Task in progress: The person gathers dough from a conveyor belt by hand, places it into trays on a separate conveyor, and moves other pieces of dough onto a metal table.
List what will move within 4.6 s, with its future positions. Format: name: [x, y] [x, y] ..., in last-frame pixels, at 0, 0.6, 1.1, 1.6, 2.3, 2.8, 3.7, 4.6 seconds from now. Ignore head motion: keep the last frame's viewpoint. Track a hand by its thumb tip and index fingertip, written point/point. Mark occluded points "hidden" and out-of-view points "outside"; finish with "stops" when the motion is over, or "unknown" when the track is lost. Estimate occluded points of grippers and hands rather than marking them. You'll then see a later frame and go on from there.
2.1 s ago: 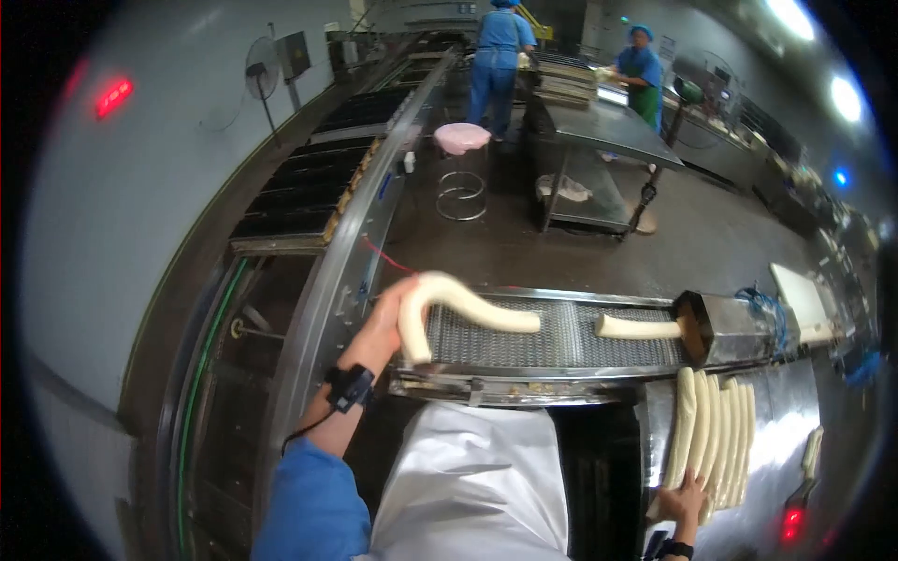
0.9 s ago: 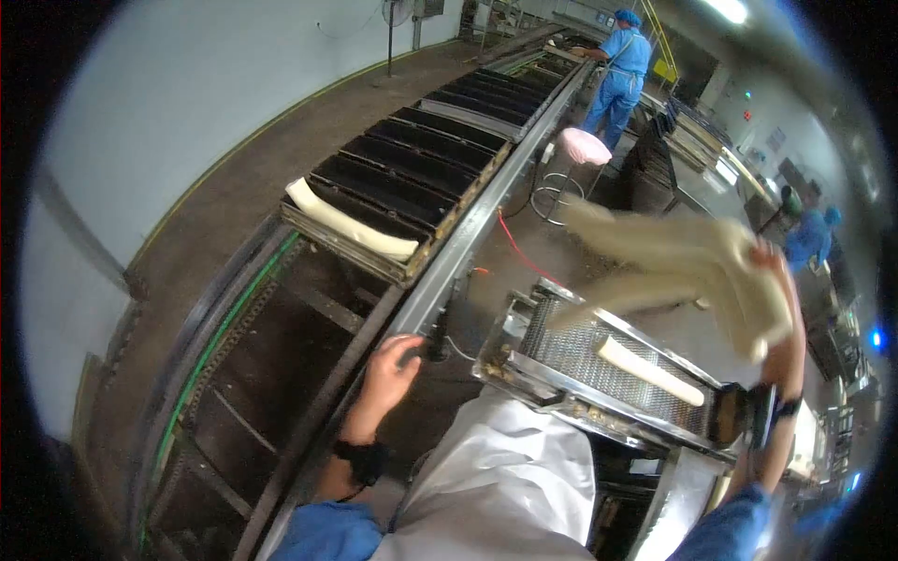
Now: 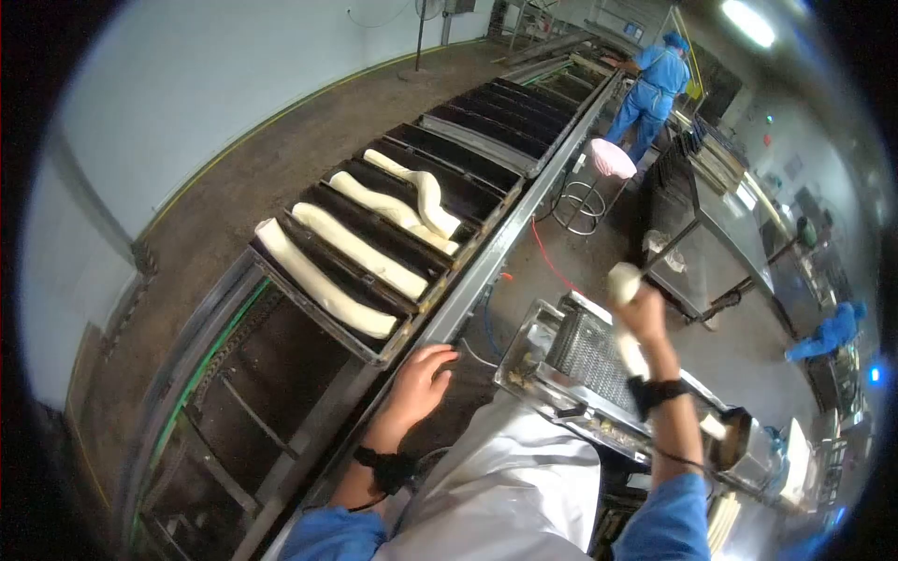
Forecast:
long pale dough log: [323, 285] [323, 285] [323, 285] [323, 285] [323, 285] [372, 239] [463, 170] [463, 170]
long pale dough log: [358, 252] [358, 252] [358, 252] [358, 252] [372, 229] [408, 212] stops
long pale dough log: [424, 189] [424, 189] [430, 181] [438, 171] stops
long pale dough log: [627, 316] [473, 155] [473, 155] [463, 158] [504, 137] [504, 137] [496, 136] [491, 119]
long pale dough log: hidden hidden hidden hidden [659, 145] [448, 148] stops
long pale dough log: hidden hidden hidden hidden [671, 122] [481, 126] stops
long pale dough log: hidden hidden [748, 321] [748, 321] [748, 321] [607, 227] [604, 88] [553, 104]
long pale dough log: hidden hidden hidden hidden hidden [701, 253] hidden [643, 193]
left hand: [449, 373]/[454, 355] [500, 312]/[508, 295] unknown
right hand: [613, 297]/[621, 292] [695, 272]/[701, 241] unknown

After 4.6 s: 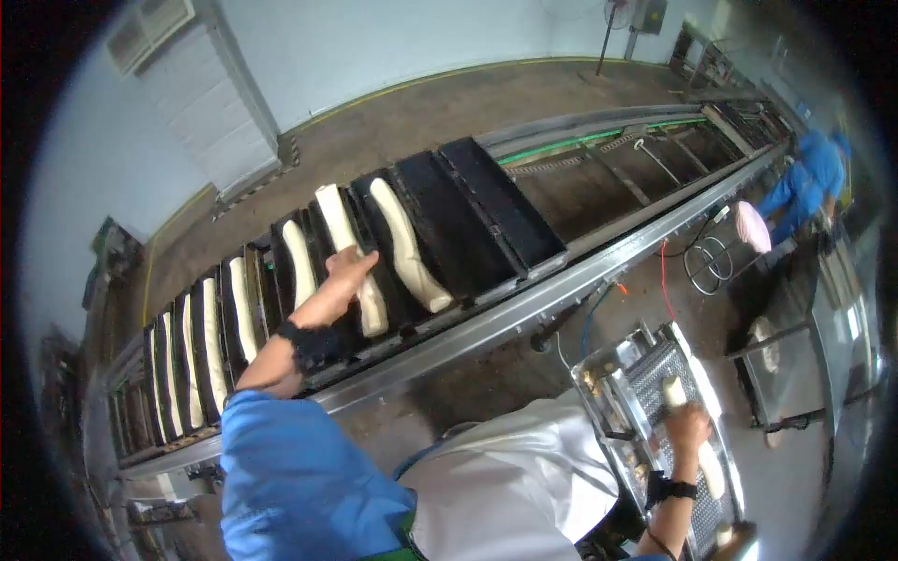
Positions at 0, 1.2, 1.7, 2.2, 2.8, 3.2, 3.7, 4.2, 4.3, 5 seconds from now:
long pale dough log: [351, 259] [417, 223] [416, 226] [388, 247] [374, 254] [374, 254] [374, 254] hidden hidden hidden
long pale dough log: [695, 435] [529, 206] [529, 206] [529, 206] [459, 218] [442, 216] [423, 213] hidden hidden hidden
long pale dough log: hidden outside outside outside [529, 208] [475, 207] [424, 211] hidden hidden hidden
long pale dough log: hidden [740, 488] [740, 488] [740, 488] [740, 488] [685, 350] [736, 381] outside stops
long pale dough log: hidden hidden hidden hidden [736, 471] [736, 471] [736, 471] [736, 471] [736, 471] [717, 418]
left hand: [375, 252]/[356, 250] [480, 270]/[428, 235] [477, 264]/[427, 235] [442, 274]/[404, 246] [489, 240]/[456, 220] [467, 253]/[453, 232] [455, 254]/[437, 222] [557, 264]/[557, 248] [571, 270]/[581, 252] [597, 281]/[608, 273]
right hand: [677, 415]/[689, 409] outside outside outside [617, 297]/[607, 248] [662, 333]/[679, 320] [727, 395]/[739, 388] outside outside [682, 366]/[684, 361]

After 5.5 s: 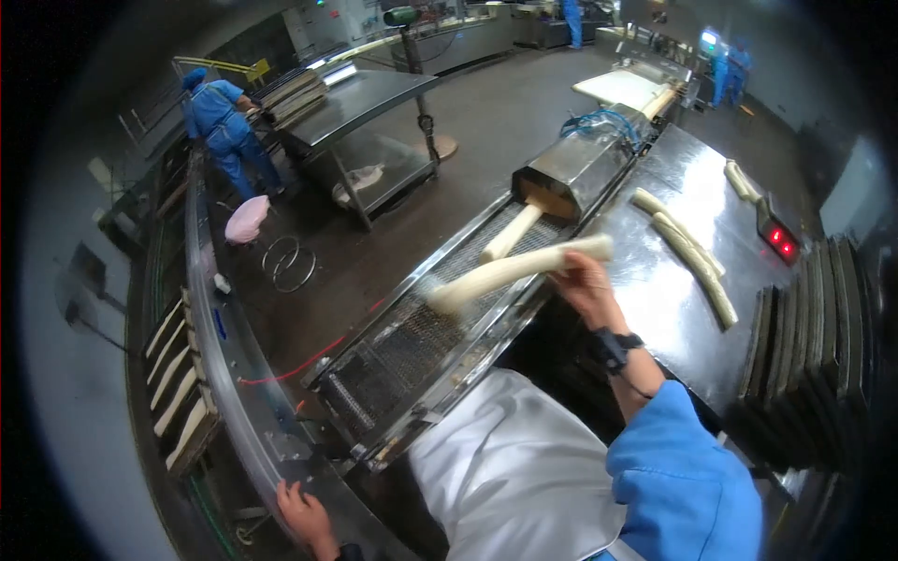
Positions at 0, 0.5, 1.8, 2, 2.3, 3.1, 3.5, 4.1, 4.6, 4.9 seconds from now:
long pale dough log: [697, 266] [697, 266] [697, 266] [697, 266] [667, 223] [670, 235] stops
long pale dough log: [519, 266] [693, 250] [693, 250] [693, 250] [667, 230] [661, 243] stops
long pale dough log: [512, 233] [512, 233] [695, 259] [698, 259] [669, 248] [649, 252] stops
long pale dough log: hidden hidden [574, 190] [574, 190] [574, 190] [574, 190] [574, 190] [424, 296] [638, 263] [649, 264]
left hand: [306, 499]/[296, 487] [305, 503]/[294, 490] [308, 505]/[296, 488] [323, 512]/[306, 496] [347, 535]/[330, 520] [325, 521]/[310, 503] [306, 499]/[293, 485] stops
right hand: [569, 257]/[570, 251] [623, 288]/[625, 279] [721, 294]/[740, 293] [704, 276]/[724, 281] [668, 267]/[680, 235] [660, 275]/[685, 243] [573, 270]/[571, 232] [399, 339]/[382, 325] [683, 313]/[691, 303] [678, 313]/[709, 303]

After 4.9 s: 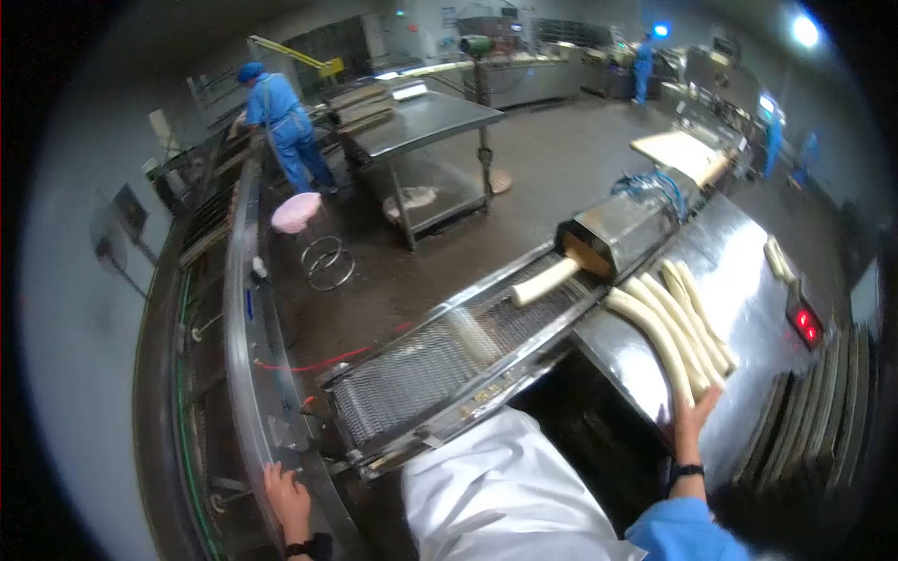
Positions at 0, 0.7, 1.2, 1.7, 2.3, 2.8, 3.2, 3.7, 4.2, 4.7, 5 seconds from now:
long pale dough log: [544, 282] [544, 282] [544, 282] [544, 282] [415, 383] [387, 392] [466, 413] [627, 335] [629, 339] [629, 339] [629, 348]
long pale dough log: hidden hidden hidden [526, 325] [526, 325] [526, 325] [526, 325] [526, 325] [464, 335] [413, 376] [341, 402]
left hand: [295, 487]/[292, 477] [295, 487]/[292, 477] [296, 486]/[294, 477] [385, 396]/[365, 376] [418, 408]/[404, 386] [347, 438]/[336, 431] [485, 425]/[485, 400] [512, 332]/[503, 303] [436, 376]/[425, 353] [401, 399]/[392, 394] [319, 384]/[338, 380]
right hand: [680, 390]/[714, 383] [670, 370]/[703, 325] [675, 372]/[702, 336] [664, 394]/[690, 351] [660, 386]/[690, 346] [663, 387]/[693, 349] [558, 410]/[558, 366] [657, 391]/[675, 358] [650, 389]/[665, 350] [648, 410]/[657, 369] [645, 409]/[656, 383]

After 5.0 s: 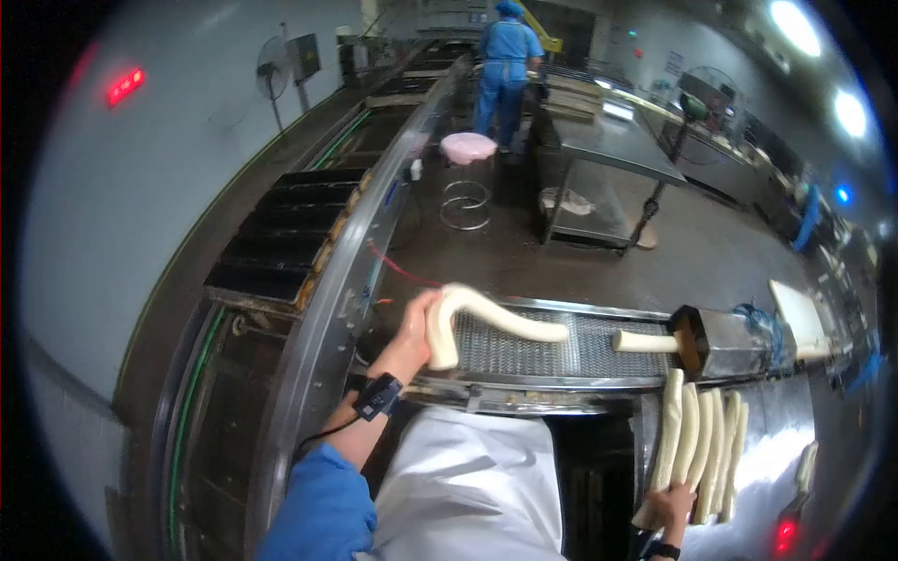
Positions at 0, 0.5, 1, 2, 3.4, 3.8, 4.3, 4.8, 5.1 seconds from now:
long pale dough log: [702, 446] [700, 431] [513, 288] [242, 314] [242, 314] [240, 300] [235, 263] [215, 302] [228, 262]
long pale dough log: [688, 442] [683, 430] [508, 313] [209, 354] [212, 290] [213, 253] stops
long pale dough log: [669, 442] [672, 431] [509, 333] [178, 374] stops
long pale dough log: [480, 311] [234, 307] [199, 369] [163, 416] stops
long pale dough log: [645, 342] [645, 342] [625, 339] [559, 328] [256, 257] [256, 257] [256, 234] [265, 212] [265, 212]
long pale dough log: hidden hidden hidden hidden [516, 152] [516, 152] [524, 187] [496, 162] [495, 128]
left hand: [436, 291]/[451, 299] [251, 302]/[255, 298] [232, 343]/[223, 345] [232, 388]/[204, 380] [214, 282]/[208, 289] [242, 287]/[223, 288] [291, 243]/[271, 251] [218, 330]/[214, 329] [228, 288]/[221, 297]
right hand: [648, 498]/[668, 485] [650, 480]/[664, 469] [585, 275]/[574, 263] [460, 338]/[470, 320] [446, 157]/[433, 153] [478, 175]/[471, 174] [516, 213]/[514, 203] [493, 188]/[493, 181] [504, 139]/[503, 140]

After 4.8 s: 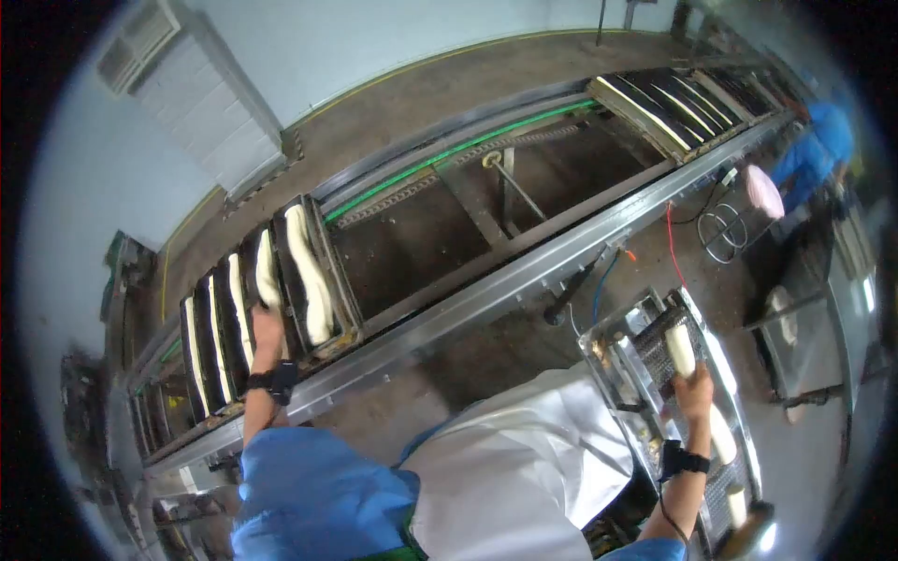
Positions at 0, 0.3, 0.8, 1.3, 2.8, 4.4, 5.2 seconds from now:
long pale dough log: [268, 288] [268, 292] [255, 303] [255, 303] hidden hidden hidden
long pale dough log: [699, 393] [753, 358] [724, 531] [727, 551] [727, 551] [727, 551] hidden
long pale dough log: hidden hidden hidden hidden [848, 379] [850, 284] [834, 237]
left hand: [267, 308]/[267, 300] [269, 307]/[265, 302] [593, 254]/[607, 244] [623, 240]/[637, 230] unknown
right hand: [679, 380]/[692, 368] [750, 365]/[753, 352] outside [717, 527]/[720, 528] unknown

